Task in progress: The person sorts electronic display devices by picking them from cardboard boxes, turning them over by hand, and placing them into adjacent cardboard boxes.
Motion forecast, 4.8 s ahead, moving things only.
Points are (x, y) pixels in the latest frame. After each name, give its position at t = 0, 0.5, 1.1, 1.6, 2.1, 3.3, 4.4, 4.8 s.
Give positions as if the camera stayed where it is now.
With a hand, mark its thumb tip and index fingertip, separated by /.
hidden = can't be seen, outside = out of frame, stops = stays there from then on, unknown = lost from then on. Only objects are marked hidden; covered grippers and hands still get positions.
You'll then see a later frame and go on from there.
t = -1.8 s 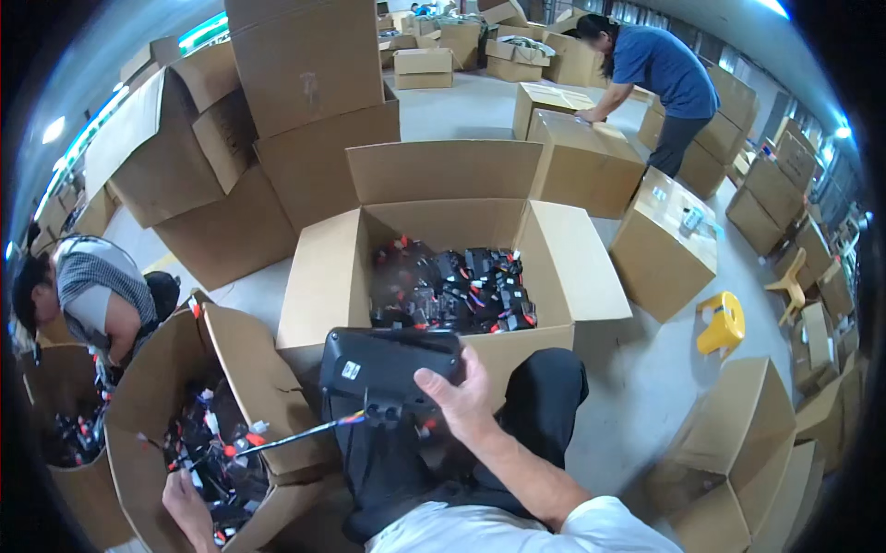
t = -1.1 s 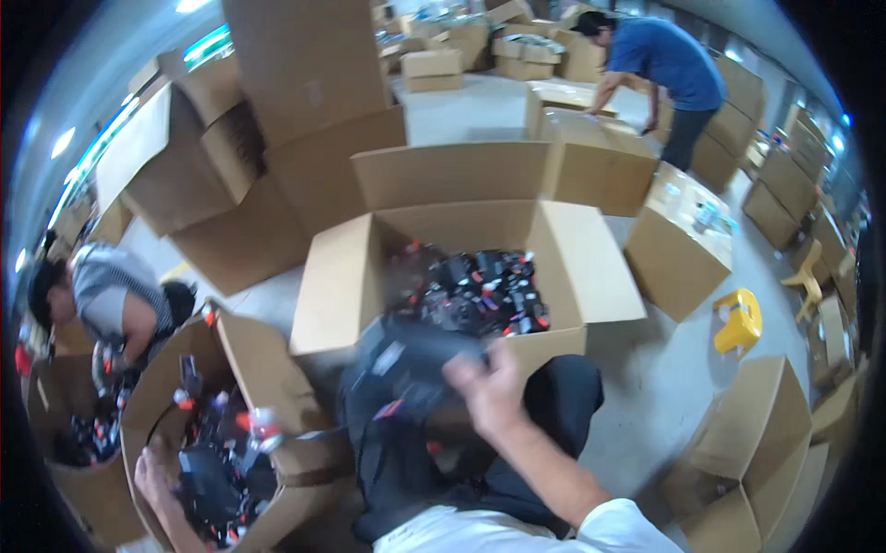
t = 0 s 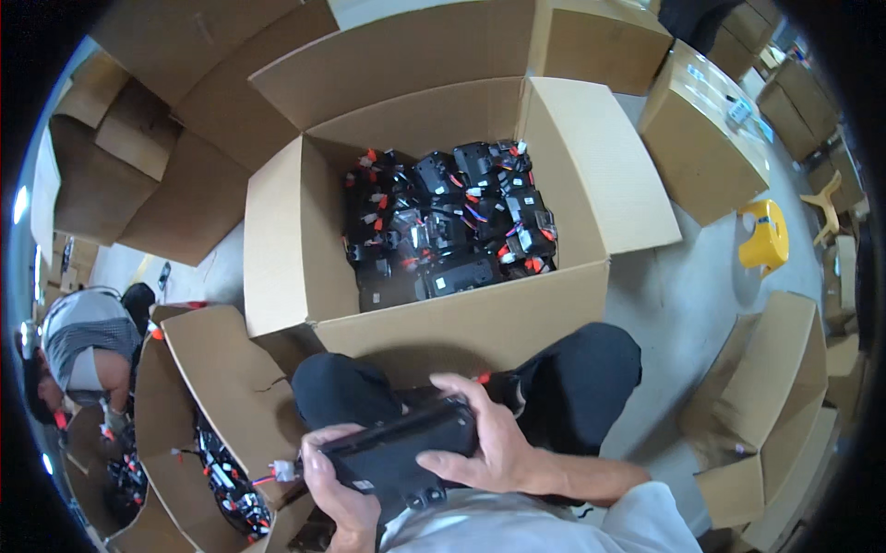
black display unit with cable: (401, 456) (325, 166) (303, 105) (145, 196) (330, 148) (313, 152) (329, 8) (521, 217)
black display unit with cable: (390, 423) (319, 87) (300, 60) (138, 138) (334, 104) (308, 102) outside (516, 205)
left hand: (311, 454)/(345, 437) (135, 282)/(219, 160) (344, 335)/(338, 304) (132, 414)/(107, 383) (219, 437)/(206, 407) (253, 461)/(249, 464) (374, 171)/(371, 165) (424, 246)/(427, 219)
right hand: (422, 464)/(442, 375) (385, 188)/(419, 115) (341, 70)/(366, 54) (154, 172)/(209, 114) (374, 132)/(400, 118) (356, 127)/(382, 96) outside (524, 210)/(518, 199)

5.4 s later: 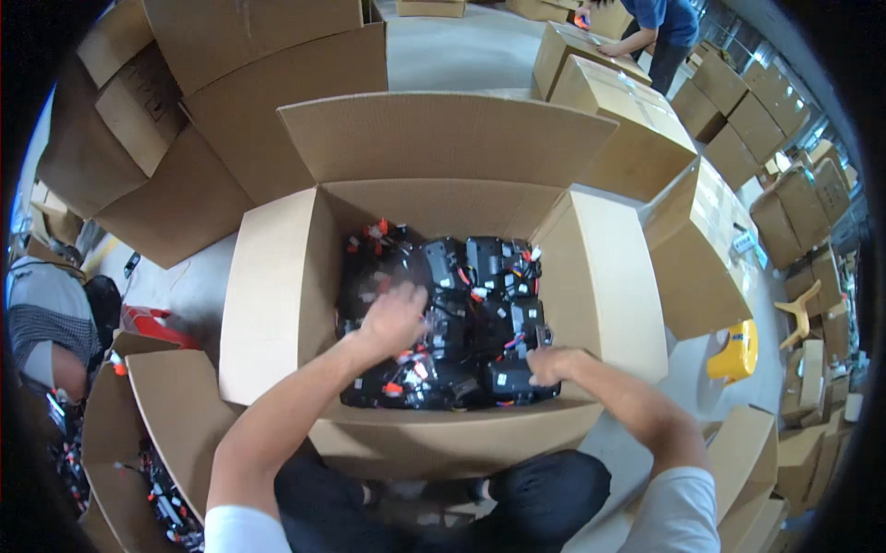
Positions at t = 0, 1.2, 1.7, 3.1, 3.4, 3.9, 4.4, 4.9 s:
black display unit with cable: (521, 379) hidden hidden hidden hidden hidden (551, 357) (551, 357)
black display unit with cable: hidden (209, 523) hidden outside outside outside (518, 522) (546, 468)
left hand: (430, 330)/(421, 294) (228, 552)/(210, 525) unknown
right hand: (532, 387)/(538, 363) (473, 403)/(473, 385) outside outside outside (552, 545)/(565, 515) (569, 503)/(576, 469) (600, 477)/(597, 400)

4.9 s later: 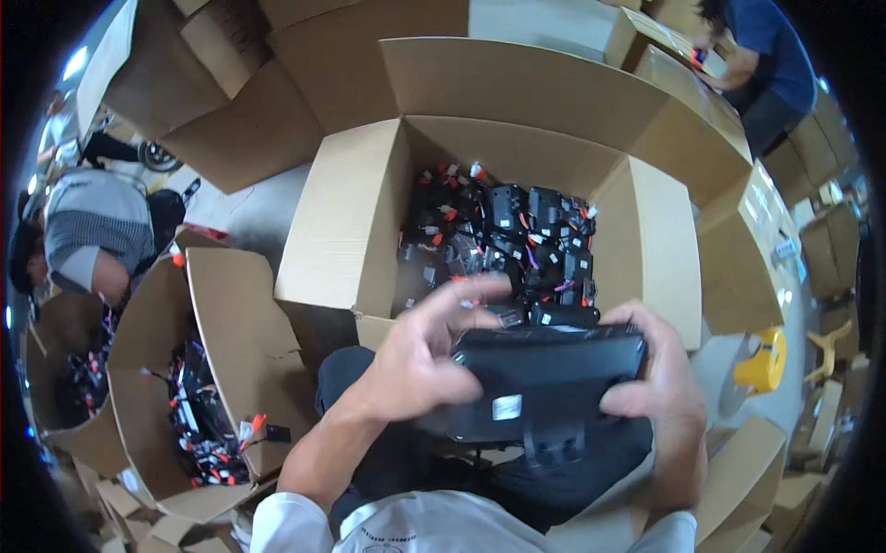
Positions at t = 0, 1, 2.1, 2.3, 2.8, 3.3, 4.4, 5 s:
black display unit with cable: (543, 383) (425, 207) hidden hidden hidden hidden hidden hidden
black display unit with cable: hidden hidden hidden hidden (259, 443) (95, 468) (294, 539) (344, 520)
left hand: (504, 389)/(499, 286) (375, 313)/(379, 284) (259, 459)/(253, 430) (254, 454)/(256, 428) (262, 465)/(259, 444) (100, 474)/(87, 451) outside/(254, 501) (309, 545)/(274, 509)
right hand: (597, 403)/(601, 329) (411, 206)/(420, 224) (500, 340)/(511, 316) (511, 341)/(521, 318) (540, 345)/(547, 324) (515, 347)/(520, 324) outside/(269, 447) (394, 464)/(374, 461)

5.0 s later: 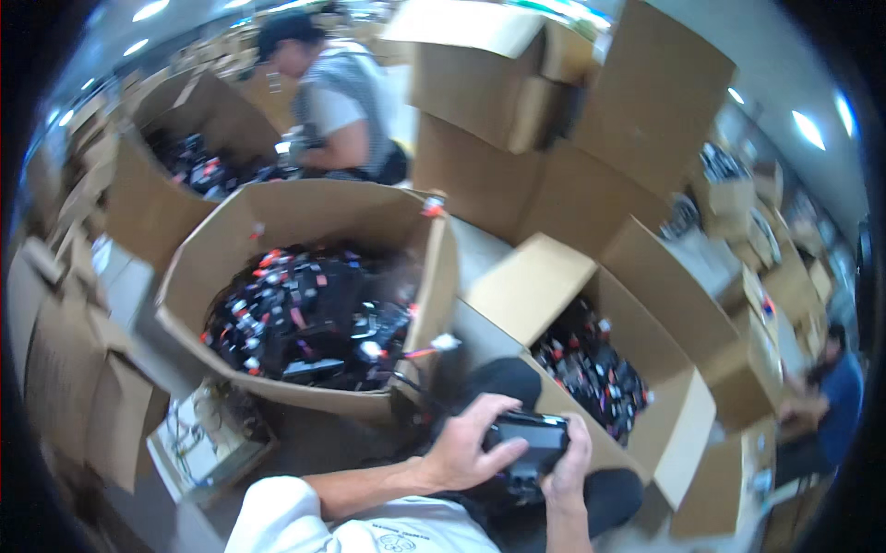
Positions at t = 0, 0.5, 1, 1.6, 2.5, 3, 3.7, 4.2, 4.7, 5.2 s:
black display unit with cable: (526, 445) (664, 354) (613, 312) (596, 323) hidden hidden hidden hidden hidden hidden
black display unit with cable: hidden hidden hidden hidden (374, 287) (415, 273) (627, 329) (648, 360) (671, 341) (677, 367)
black display unit with cable: hidden hidden hidden hidden hidden hidden (383, 308) (403, 293) (629, 359) (643, 389)
left hand: (520, 441)/(515, 405) (595, 442)/(598, 411) (619, 282)/(604, 259) (599, 305)/(595, 287) (369, 343)/(364, 317) (423, 254)/(420, 240) (397, 328)/(390, 300) (414, 295)/(405, 280) (623, 405)/(636, 356) (622, 417)/(645, 393)
right hand: (578, 423)/(557, 421) (691, 382)/(682, 366) (627, 318)/(617, 318) (601, 333)/(606, 340) (612, 394)/(613, 395) (612, 364)/(610, 364) (647, 337)/(635, 321) (673, 370)/(657, 352) (676, 391)/(667, 368) (664, 434)/(651, 404)

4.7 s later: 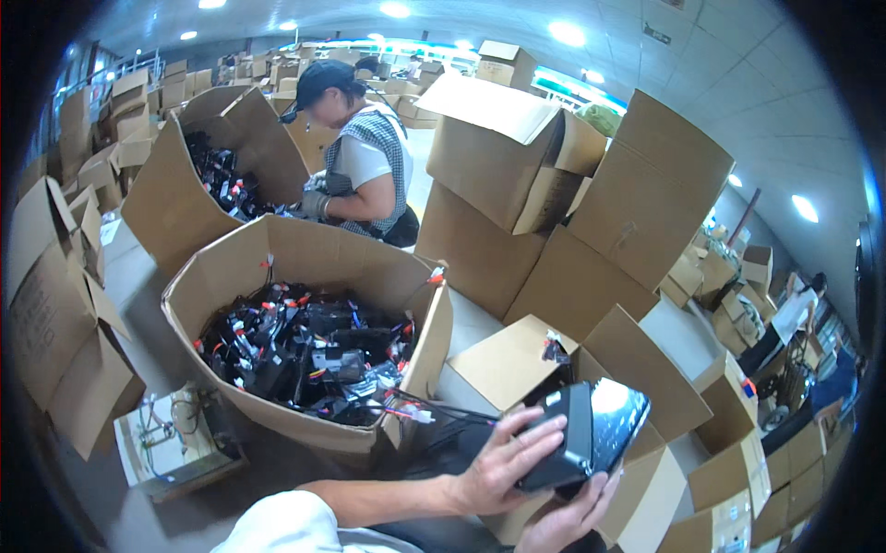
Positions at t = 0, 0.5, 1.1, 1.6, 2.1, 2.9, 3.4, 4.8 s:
black display unit with cable: (612, 429) (618, 455) (571, 448) (575, 473) (564, 479) (625, 480) (600, 465) (579, 460)
black display unit with cable: (556, 440) (577, 474) (563, 475) (556, 493) (543, 483) (610, 491) (613, 469) (574, 466)
left hand: (547, 486)/(560, 436) (547, 499)/(572, 477) (549, 472)/(543, 422) (544, 485)/(557, 447) (555, 463)/(552, 441) (480, 497)/(472, 489) (466, 456)/(483, 450) (383, 334)/(364, 330)
right hand: (608, 480)/(607, 456) (594, 523)/(588, 492) (587, 496)/(584, 485) (592, 505)/(577, 494) (565, 505)/(574, 490) (618, 466)/(602, 448) (633, 473)/(619, 468) (583, 460)/(580, 468)

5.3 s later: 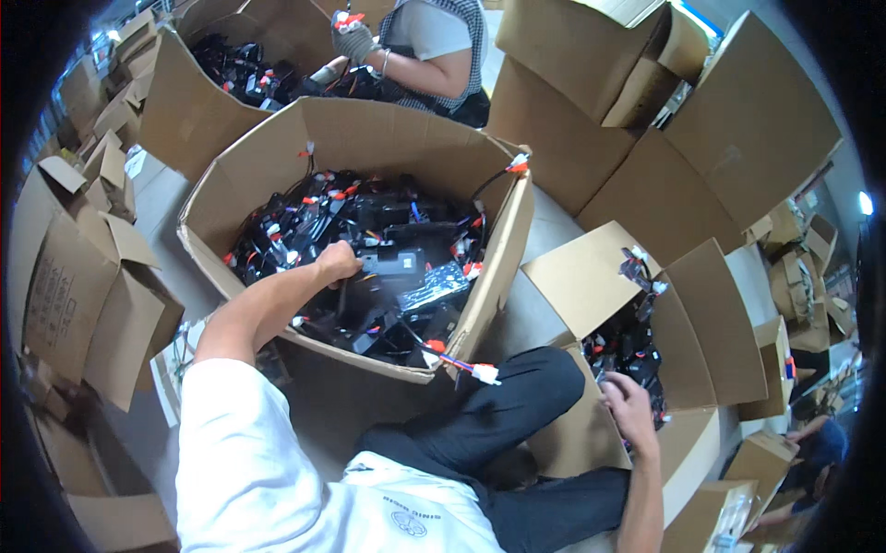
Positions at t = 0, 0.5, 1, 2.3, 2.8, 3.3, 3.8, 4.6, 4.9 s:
black display unit with cable: (390, 265) (563, 290) (649, 382) (610, 422) (659, 425) (678, 423) (738, 414) (668, 408) hidden
black display unit with cable: hidden hidden (332, 279) (579, 454) (641, 448) (672, 453) (733, 413) (662, 412) hidden
display unit with glossy screen: hidden (536, 417) hidden (389, 293) stops
left hand: (362, 262)/(344, 264) (549, 295)/(554, 270) (322, 284)/(321, 278) (592, 447)/(594, 387) (646, 449)/(653, 382) (682, 435)/(681, 393) (667, 387)/(665, 384) (592, 228)/(588, 216) (401, 282)/(393, 275)
right hand: (612, 386)/(611, 377) (553, 352)/(574, 296) (651, 397)/(654, 374) (599, 482)/(631, 438) (697, 469)/(689, 428) (699, 485)/(708, 440) (740, 436)/(733, 427) (677, 409)/(669, 415) (677, 412)/(669, 417)

